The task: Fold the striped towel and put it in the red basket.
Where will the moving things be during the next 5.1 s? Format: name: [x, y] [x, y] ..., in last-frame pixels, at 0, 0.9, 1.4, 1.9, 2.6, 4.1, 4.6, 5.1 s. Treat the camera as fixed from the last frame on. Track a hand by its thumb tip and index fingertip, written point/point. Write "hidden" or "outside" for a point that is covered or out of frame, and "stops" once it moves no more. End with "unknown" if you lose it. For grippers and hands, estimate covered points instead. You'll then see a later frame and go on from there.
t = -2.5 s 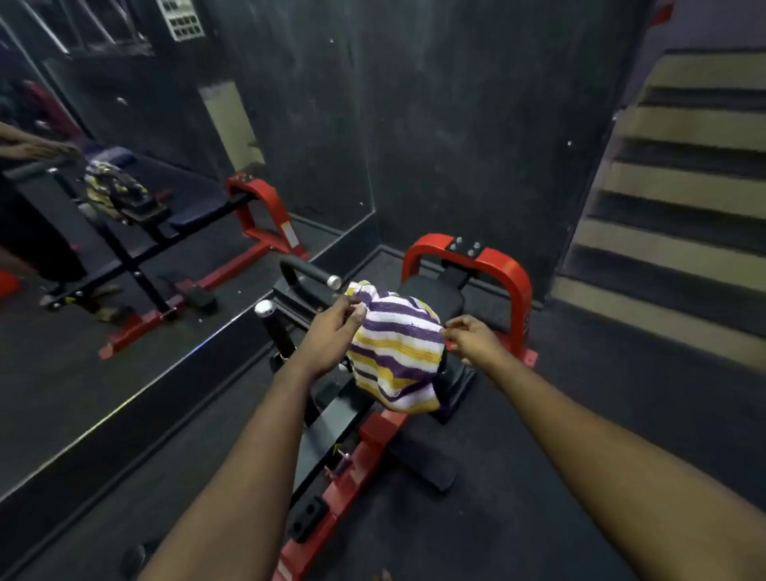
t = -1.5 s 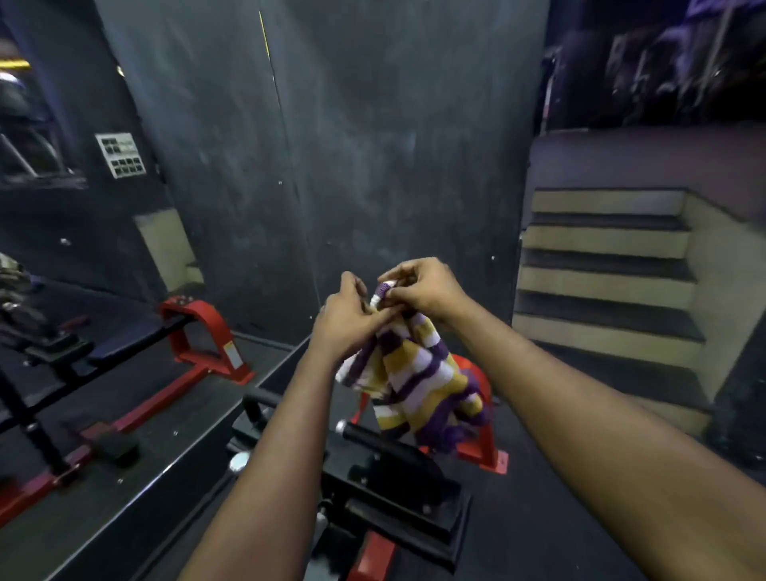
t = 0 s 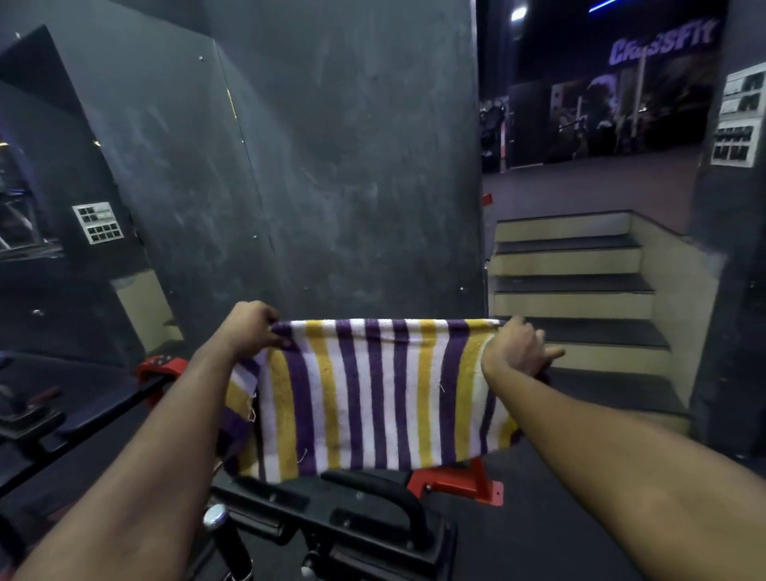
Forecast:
purple, yellow and white striped towel: [377, 395] [401, 451] [405, 385] [472, 367] [603, 408] hidden hidden hidden
left hand: [289, 348]/[267, 339] [340, 355]/[325, 359] [368, 296]/[376, 282] [405, 335]/[393, 329] [529, 324]/[516, 318] unknown
right hand: [516, 338]/[510, 333] [427, 341]/[446, 352] [406, 317]/[405, 308] [531, 298]/[515, 283] [746, 395]/[736, 378] unknown

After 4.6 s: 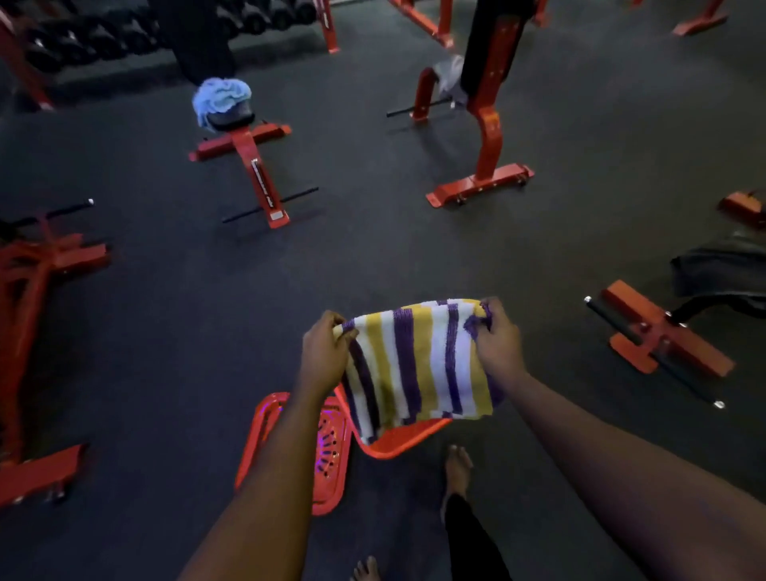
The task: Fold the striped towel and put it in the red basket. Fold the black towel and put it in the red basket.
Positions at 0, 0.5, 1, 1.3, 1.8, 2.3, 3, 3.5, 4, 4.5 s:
purple, yellow and white striped towel: [415, 363] [401, 423] [397, 412] [400, 406] [400, 406] [400, 406] hidden hidden hidden hidden
black towel: [724, 270] [724, 270] [724, 270] [724, 270] [724, 270] [724, 270] [724, 270] [724, 270] [724, 270] [746, 277]
left hand: [351, 331]/[344, 330] [370, 377]/[369, 373] [367, 356]/[365, 353] [365, 279]/[363, 279] [456, 181]/[451, 182] [731, 150]/[717, 151] outside outside [757, 260]/[760, 248] outside/[764, 217]
right hand: [480, 324]/[477, 317] [423, 354]/[420, 348] [407, 344]/[406, 338] [415, 278]/[416, 275] [534, 194]/[532, 191] outside outside outside outside outside

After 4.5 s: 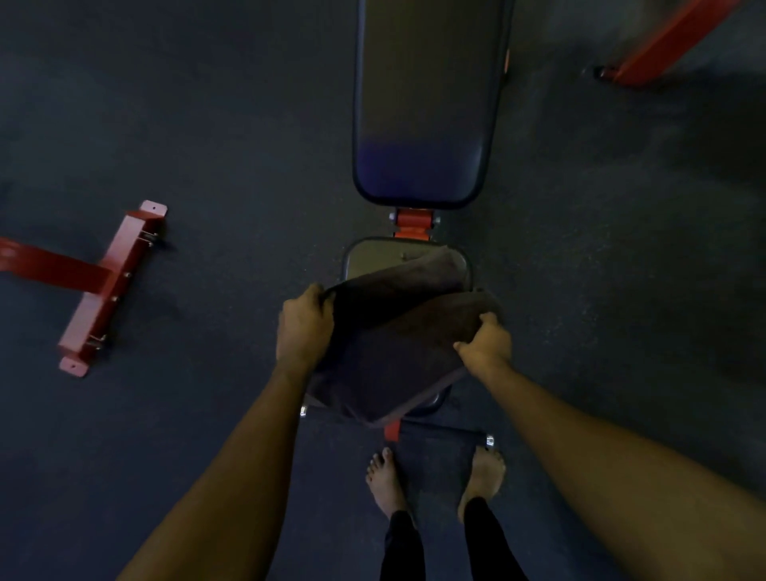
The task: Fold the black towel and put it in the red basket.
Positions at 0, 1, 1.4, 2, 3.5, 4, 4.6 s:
black towel: [397, 338] [273, 446] hidden [103, 199] hidden hidden hidden

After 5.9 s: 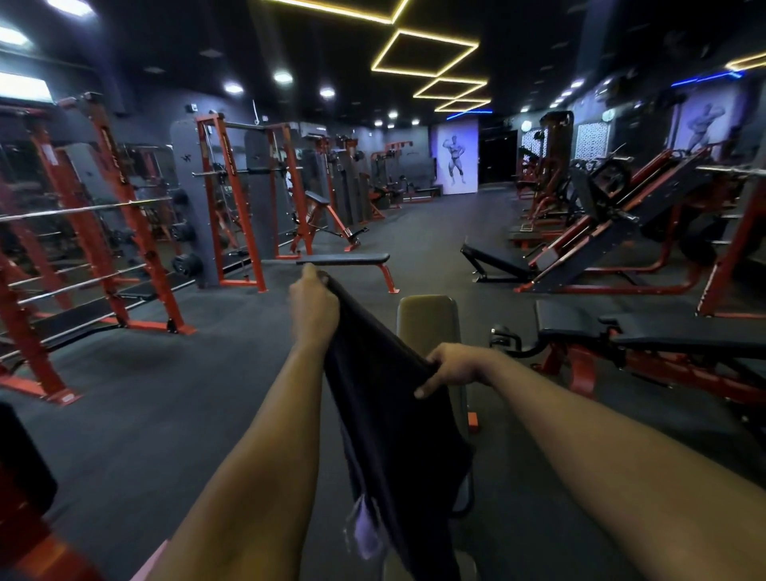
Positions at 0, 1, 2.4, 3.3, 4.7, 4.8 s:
black towel: [401, 431] [405, 424] [406, 415] [426, 466] outside outside
left hand: [316, 280]/[324, 281] [286, 336]/[290, 336] [366, 389]/[371, 355] [372, 444]/[367, 446] [409, 580]/outside [405, 561]/[394, 567]
right hand: [417, 397]/[420, 386] [509, 324]/[504, 322] [409, 319]/[405, 323] [484, 435]/[475, 434] outside [454, 576]/[472, 567]

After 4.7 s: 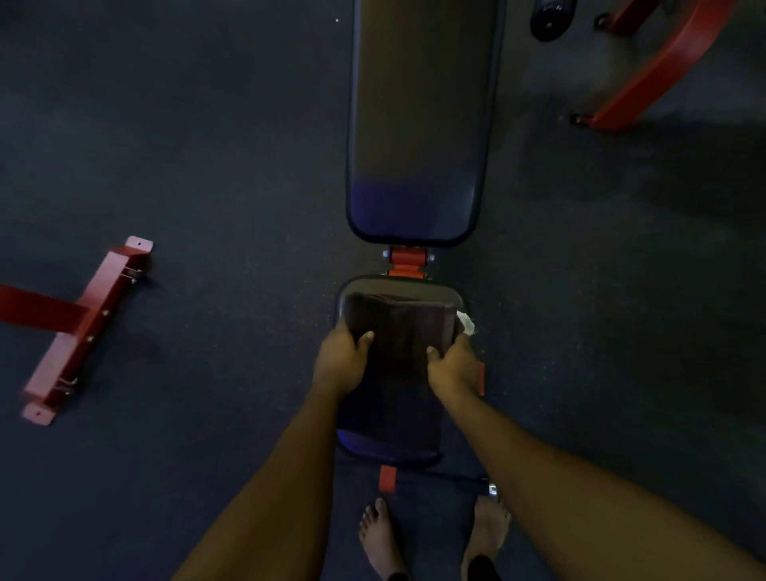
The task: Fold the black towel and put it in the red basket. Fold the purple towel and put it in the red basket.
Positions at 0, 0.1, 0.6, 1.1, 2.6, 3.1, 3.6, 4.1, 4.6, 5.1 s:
black towel: [399, 371] [396, 346] [282, 174] outside outside outside outside hidden hidden hidden
left hand: [368, 332]/[355, 334] [360, 319]/[345, 321] outside unknown
right hand: [433, 347]/[455, 336] [432, 331]/[460, 317] [322, 69]/[386, 55] unknown

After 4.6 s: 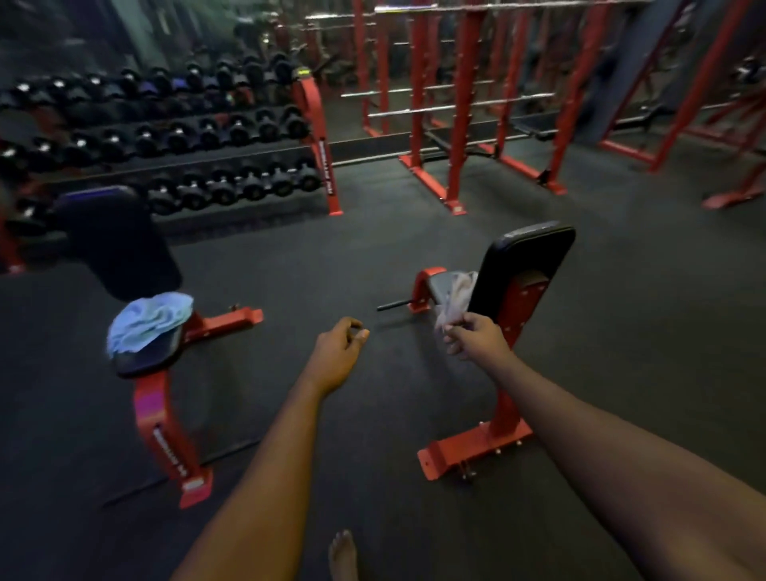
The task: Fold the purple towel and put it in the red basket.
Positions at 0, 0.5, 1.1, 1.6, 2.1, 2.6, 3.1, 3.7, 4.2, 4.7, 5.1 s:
grayish purple towel with white emblem: [457, 300] [457, 300] [457, 300] [475, 294] [462, 242] [463, 166] [467, 135] [459, 160] [454, 156] [460, 145] [472, 142]
left hand: [365, 333]/[363, 334] [380, 240]/[380, 245] [424, 223]/[426, 226] [447, 260]/[458, 262] [476, 224]/[477, 223] [489, 115]/[486, 118] [496, 44]/[496, 44] [480, 112]/[477, 104] [499, 79]/[499, 85] [497, 80]/[493, 79] [500, 71]/[492, 75]
right hand: [451, 331]/[448, 332] [428, 271]/[427, 270] [445, 244]/[444, 248] [452, 276]/[461, 281] [487, 222]/[488, 216] [488, 148]/[492, 141] [484, 146]/[483, 141] [501, 103]/[501, 97] [469, 117]/[486, 122] [477, 109]/[490, 112] [498, 118]/[502, 117]

